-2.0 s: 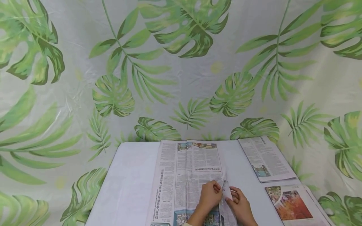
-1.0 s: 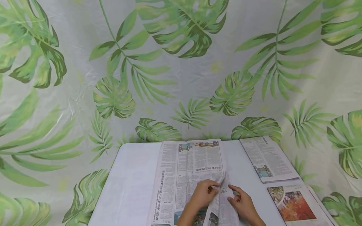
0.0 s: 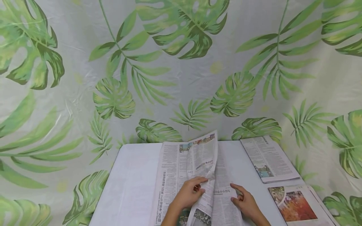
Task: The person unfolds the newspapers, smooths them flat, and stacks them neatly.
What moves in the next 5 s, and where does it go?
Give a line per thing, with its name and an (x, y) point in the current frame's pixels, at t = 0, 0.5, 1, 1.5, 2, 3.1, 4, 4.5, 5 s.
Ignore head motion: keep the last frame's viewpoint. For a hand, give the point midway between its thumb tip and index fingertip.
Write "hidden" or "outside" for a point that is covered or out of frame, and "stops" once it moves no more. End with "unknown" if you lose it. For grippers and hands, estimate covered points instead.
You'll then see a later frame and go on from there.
large text-heavy newspaper: (195, 181) (199, 183) (202, 183) (202, 183) (200, 183) (196, 183) (191, 184) (188, 184) (186, 183)
left hand: (209, 184) (198, 180) (184, 179) (176, 177) (167, 176) (148, 183) (135, 188) (128, 190) (123, 193)
right hand: (233, 190) (237, 190) (241, 191) (243, 191) (246, 192) (251, 191) (256, 191) (258, 191) (260, 192)

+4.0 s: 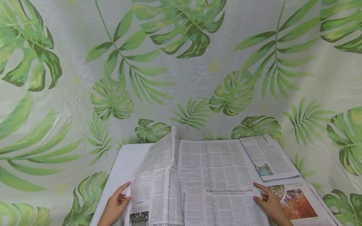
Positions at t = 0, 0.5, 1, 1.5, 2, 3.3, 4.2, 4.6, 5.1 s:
large text-heavy newspaper: (191, 183) (187, 184) (186, 183) (185, 183) stops
left hand: (134, 188) (128, 191) (123, 194) (115, 198) (111, 200) (109, 200) (109, 197) (110, 197) (113, 195)
right hand: (256, 190) (258, 190) (260, 190) (260, 189) (262, 189) (262, 186) (262, 184) (261, 183) (266, 178)

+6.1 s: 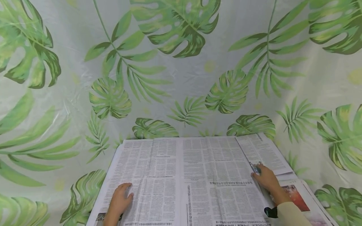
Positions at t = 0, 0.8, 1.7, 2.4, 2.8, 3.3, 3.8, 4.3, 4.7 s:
newspaper with teal illustration: (263, 155) (263, 155) (263, 155) (248, 153) (238, 156) (226, 161) (217, 164) (209, 169) (207, 170)
left hand: (135, 187) (135, 188) (135, 189) (135, 189) (135, 189) (142, 187) (154, 183) (171, 180) (178, 180)
right hand: (256, 168) (257, 169) (260, 167) (246, 162) (234, 165) (221, 170) (210, 174) (198, 180) (195, 187)

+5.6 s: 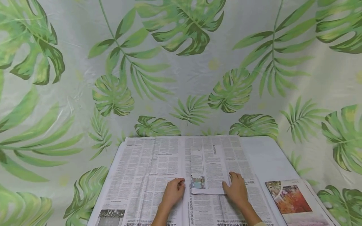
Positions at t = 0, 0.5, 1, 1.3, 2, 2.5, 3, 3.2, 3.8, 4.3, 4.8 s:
newspaper with teal illustration: (209, 169) (204, 168) (199, 168) (195, 170) (194, 170) stops
left hand: (187, 181) (189, 181) (184, 181) (180, 181) (186, 185) (197, 184) (208, 188) (210, 190) (207, 188) (205, 186) (200, 181)
right hand: (228, 176) (226, 179) (220, 180) (216, 180) (216, 181) (214, 184) (211, 184) stops

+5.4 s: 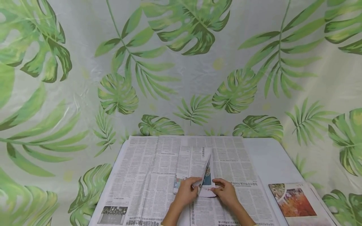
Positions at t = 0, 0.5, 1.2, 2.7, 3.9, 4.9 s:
left hand: (202, 181) (197, 177) (188, 175) (167, 173) (159, 181) (160, 186)
right hand: (214, 184) (217, 183) (222, 184) (231, 186) stops

